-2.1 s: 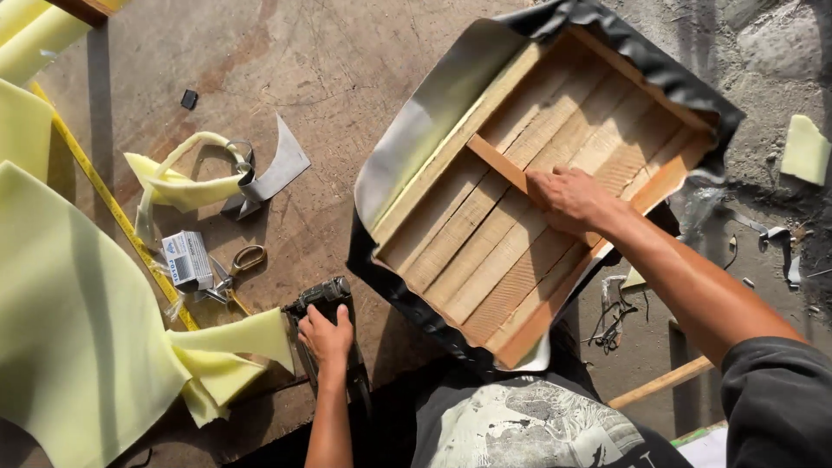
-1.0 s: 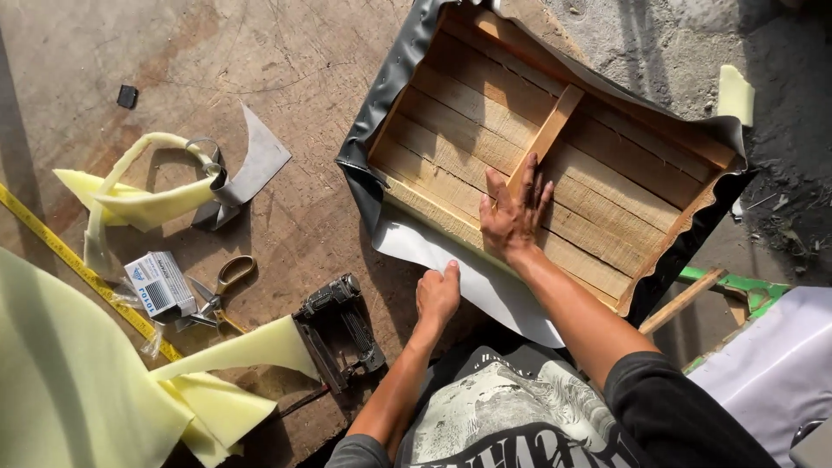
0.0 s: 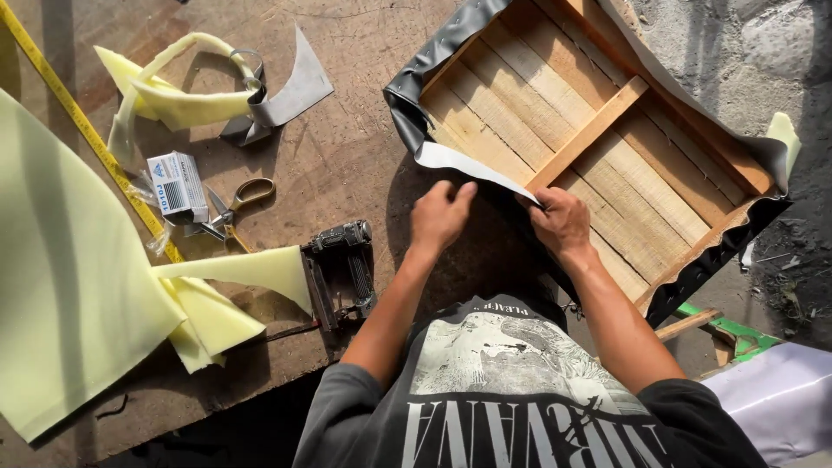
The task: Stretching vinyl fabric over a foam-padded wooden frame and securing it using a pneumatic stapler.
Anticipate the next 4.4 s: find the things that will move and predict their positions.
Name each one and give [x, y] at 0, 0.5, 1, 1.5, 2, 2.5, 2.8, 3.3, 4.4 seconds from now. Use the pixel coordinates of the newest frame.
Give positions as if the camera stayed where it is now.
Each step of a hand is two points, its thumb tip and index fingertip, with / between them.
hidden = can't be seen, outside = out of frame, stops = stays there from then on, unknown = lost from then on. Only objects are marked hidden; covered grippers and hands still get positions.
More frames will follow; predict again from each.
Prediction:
wooden seat frame with black vinyl cover: [585, 149] [595, 149] [592, 154] [592, 157] [588, 157] [624, 224] [696, 250] [672, 190] [637, 167]
pneumatic stapler: [341, 279] [333, 261] [475, 240] [504, 267] [384, 252] [392, 258] stops
left hand: [470, 194]/[460, 213] [363, 271]/[313, 256] [497, 268]/[502, 283] [520, 289]/[515, 294] [403, 268]/[373, 241] [470, 128]/[483, 96] [569, 109]/[530, 85] [593, 31]/[555, 41] [541, 21]/[517, 28]
right hand: [523, 211]/[537, 215] [522, 199]/[539, 210] [517, 206]/[534, 219] [517, 201]/[535, 218] [537, 246]/[539, 229] [682, 245]/[671, 247] [729, 207]/[726, 218] [626, 46]/[655, 105] [580, 86]/[613, 118]

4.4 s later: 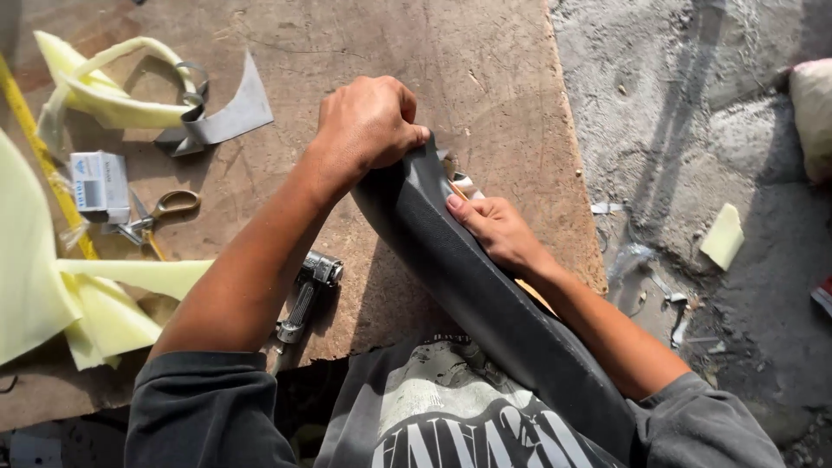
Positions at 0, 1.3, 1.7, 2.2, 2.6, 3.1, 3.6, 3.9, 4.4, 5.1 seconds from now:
wooden seat frame with black vinyl cover: [487, 286] [452, 326] [463, 326] [464, 322] [459, 323] [430, 344] [402, 373] [419, 337] [414, 298] [443, 344]
pneumatic stapler: [306, 296] [272, 323] [264, 346] [304, 380] [291, 398] [245, 326] [240, 326] [240, 326] [240, 326] [212, 353]
left hand: [426, 132]/[404, 133] [263, 357]/[254, 315] [275, 383]/[262, 397] [298, 421]/[301, 418] [290, 437]/[296, 427] [268, 330]/[241, 307] [279, 319]/[292, 319] [282, 258]/[294, 267] [290, 249]/[264, 250] [233, 374]/[214, 361]
right hand: [451, 200]/[476, 236] [341, 288]/[370, 306] [332, 296]/[356, 311] [331, 294]/[355, 310] [327, 297]/[354, 314] [348, 373]/[349, 328] [330, 305]/[355, 304] [342, 242]/[370, 261] [312, 236]/[351, 252] [285, 318]/[310, 321]

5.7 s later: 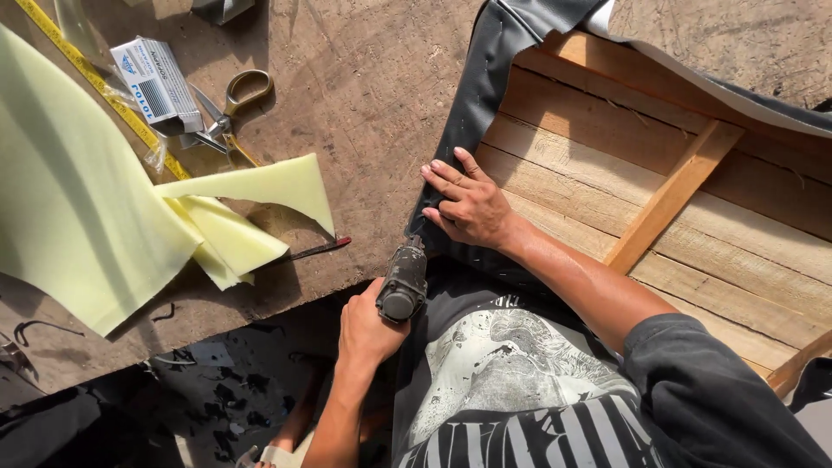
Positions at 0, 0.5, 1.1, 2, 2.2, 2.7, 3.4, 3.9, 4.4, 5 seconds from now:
wooden seat frame with black vinyl cover: [663, 202] [660, 195] [665, 193] [642, 209] [541, 195] [600, 154] [574, 143] [560, 149] [479, 42] [482, 42]
pneumatic stapler: [403, 283] [393, 282] [419, 308] [352, 220] [352, 220] [352, 220] [352, 220] [352, 220] [356, 210] [435, 243]
left hand: [396, 311]/[396, 299] [399, 311]/[400, 310] [424, 337]/[415, 335] [417, 172]/[404, 138] [316, 24]/outside [739, 165]/[743, 93] [744, 203]/[716, 166] [577, 205]/[478, 159] [392, 202]/[333, 196] [451, 281]/[454, 297]
right hand: [422, 208]/[443, 209] [419, 204]/[440, 205] [422, 209]/[449, 209] [669, 355]/[691, 319] [660, 334]/[698, 289] [757, 236]/[750, 279] [729, 204]/[726, 252] [689, 224]/[704, 271] [499, 157]/[520, 180] [498, 186]/[530, 194]

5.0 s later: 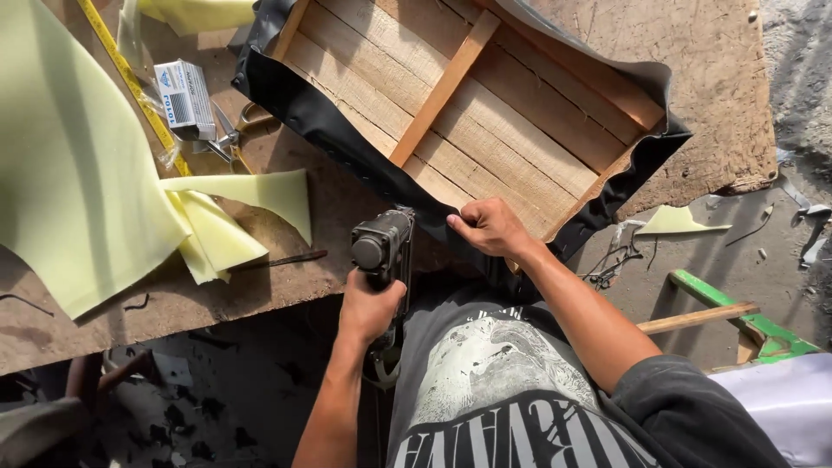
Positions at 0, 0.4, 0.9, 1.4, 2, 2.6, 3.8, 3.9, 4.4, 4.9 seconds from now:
wooden seat frame with black vinyl cover: [449, 104] [451, 109] [459, 111] [466, 120] [471, 131] [494, 148] [492, 160] [499, 156] [475, 96] [437, 128]
pneumatic stapler: [383, 254] [424, 269] [436, 308] [473, 315] [505, 322] [512, 364] [548, 331] [538, 343] [424, 329] [250, 282]
left hand: [394, 289]/[393, 302] [429, 306]/[426, 313] [448, 351]/[446, 351] [484, 353]/[474, 347] [515, 359]/[509, 352] [531, 402]/[518, 390] [548, 367]/[537, 340] [551, 377]/[530, 342] [446, 352]/[438, 350] [276, 296]/[251, 294]
right hand: [453, 220]/[480, 231] [452, 222]/[480, 231] [458, 234]/[487, 234] [514, 265]/[543, 249] [513, 264]/[539, 252] [511, 281]/[547, 266] [534, 261]/[551, 256] [535, 258]/[554, 254] [625, 99]/[694, 44] [539, 268]/[556, 243]

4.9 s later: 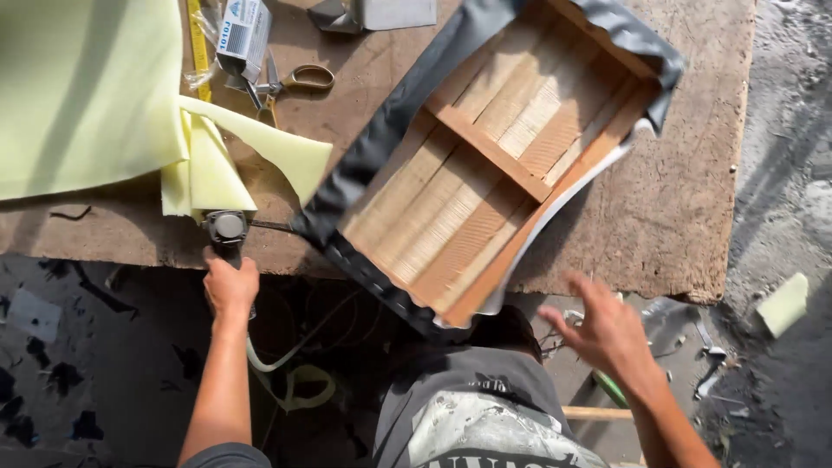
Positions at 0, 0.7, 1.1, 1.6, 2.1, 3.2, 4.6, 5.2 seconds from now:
wooden seat frame with black vinyl cover: [487, 156] [499, 131] [517, 231] [510, 247] [511, 233] [590, 207] [605, 209] [603, 207]
pneumatic stapler: [227, 237] [254, 210] [262, 221] [266, 213] [266, 213] [313, 195] [392, 214] [394, 223]
long curved yellow foam scrap: [279, 149] [295, 140] [274, 119] stops
triangular yellow foam scrap: [217, 172] [234, 133] [363, 128] stops
left hand: [249, 261]/[221, 250] [291, 220]/[258, 190] [308, 176]/[287, 133] [370, 167]/[354, 164] [373, 138]/[370, 154] [352, 216]/[305, 181] [394, 244]/[382, 228] [398, 256]/[380, 226]
right hand: [539, 310]/[556, 293] [429, 197]/[434, 162] [519, 237]/[528, 209] [449, 240]/[466, 204] [427, 176]/[475, 195] [471, 168]/[492, 193] [463, 216]/[494, 222] [500, 195]/[520, 224]

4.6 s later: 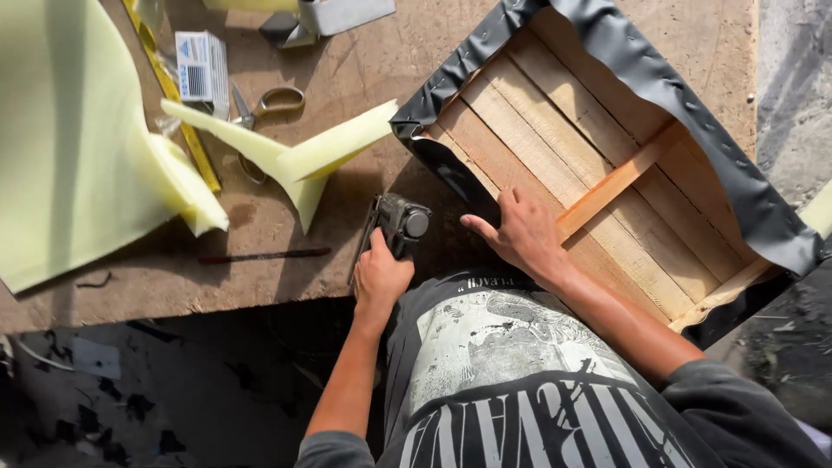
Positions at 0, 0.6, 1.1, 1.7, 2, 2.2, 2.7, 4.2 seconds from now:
wooden seat frame with black vinyl cover: [611, 182] [608, 181] [611, 180] [615, 184] [598, 191] [600, 184] [702, 127] [569, 166]
pneumatic stapler: [394, 230] [397, 237] [463, 238] [418, 256] [400, 241] [425, 258] hidden [389, 240]
left hand: [402, 256]/[387, 240] [409, 266]/[385, 237] [453, 280]/[456, 286] [426, 290]/[416, 281] [417, 263]/[388, 230] [545, 255]/[542, 208] [778, 223]/[784, 171] [408, 269]/[391, 217]
right hand: [465, 215]/[498, 213] [499, 187]/[525, 211] [481, 200]/[501, 215] [547, 269]/[572, 265] [573, 314]/[591, 318] [626, 301]/[643, 313] [801, 229]/[818, 244] [504, 249]/[520, 279]

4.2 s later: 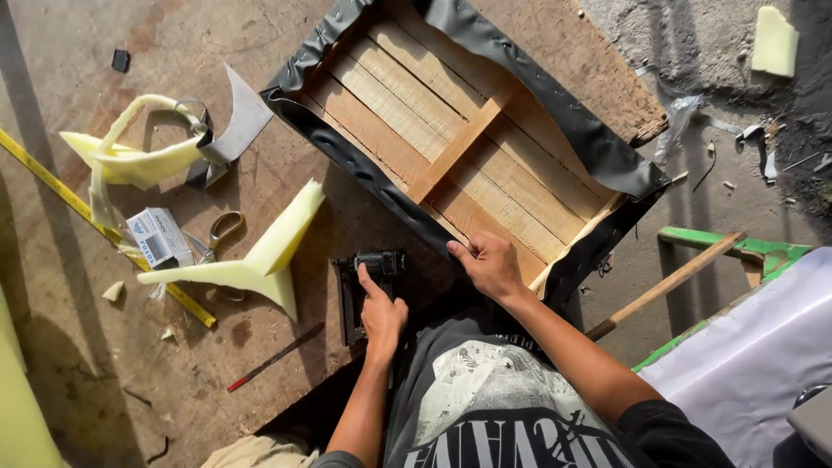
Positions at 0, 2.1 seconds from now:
wooden seat frame with black vinyl cover: [462, 149] [609, 267]
right hand: [452, 244]/[481, 262] [540, 359]/[583, 300]

